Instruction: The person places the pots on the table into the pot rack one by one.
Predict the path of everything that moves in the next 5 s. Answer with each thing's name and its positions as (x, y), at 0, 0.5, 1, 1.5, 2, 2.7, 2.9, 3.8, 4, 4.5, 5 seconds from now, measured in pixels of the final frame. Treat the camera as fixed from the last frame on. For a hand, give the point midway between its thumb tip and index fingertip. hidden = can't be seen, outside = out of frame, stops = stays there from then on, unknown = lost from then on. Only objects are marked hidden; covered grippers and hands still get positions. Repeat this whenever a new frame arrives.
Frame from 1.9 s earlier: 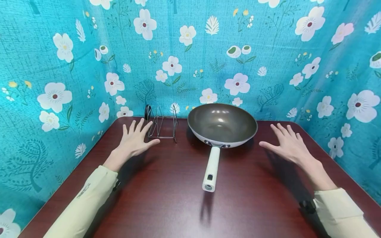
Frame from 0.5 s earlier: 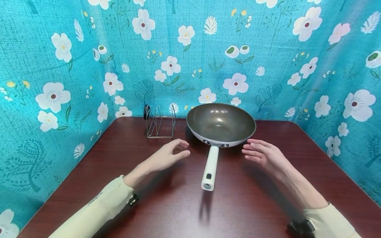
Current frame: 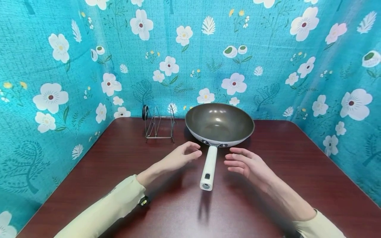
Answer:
white wok with dark interior and white handle: (219, 127) (219, 127) (219, 125) (220, 125) (220, 120) (215, 95) (214, 87) (218, 67) (216, 63) (208, 52) (197, 52)
left hand: (203, 151) (213, 165) (219, 177) (222, 177) (219, 175) (212, 164) (209, 160) (201, 148) (200, 145) (196, 146) (190, 146)
right hand: (235, 153) (227, 152) (222, 151) (215, 151) (212, 148) (206, 135) (203, 132) (198, 124) (198, 122) (194, 120) (186, 121)

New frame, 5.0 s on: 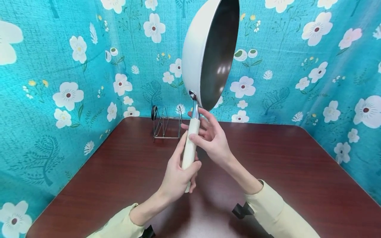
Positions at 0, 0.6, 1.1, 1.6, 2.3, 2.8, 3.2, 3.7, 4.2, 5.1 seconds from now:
white wok with dark interior and white handle: (209, 55) (187, 57) (172, 61) (158, 69) (159, 77) (160, 78) (162, 82) (164, 86) (166, 88) (171, 93)
left hand: (199, 147) (186, 151) (178, 152) (170, 153) (170, 154) (171, 155) (172, 156) (173, 158) (176, 158) (180, 160)
right hand: (196, 122) (182, 125) (173, 126) (163, 130) (163, 132) (164, 133) (164, 134) (166, 136) (168, 136) (174, 136)

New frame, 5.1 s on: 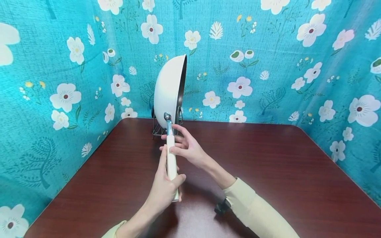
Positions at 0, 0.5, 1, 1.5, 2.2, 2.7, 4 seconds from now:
white wok with dark interior and white handle: (170, 94) (170, 97) (175, 101) (176, 101) (179, 102) (185, 105) (176, 103)
left hand: (179, 160) (180, 159) (183, 158) (184, 156) (187, 154) (184, 152) (182, 147)
right hand: (173, 136) (174, 138) (178, 136) (179, 135) (182, 138) (182, 140) (179, 134)

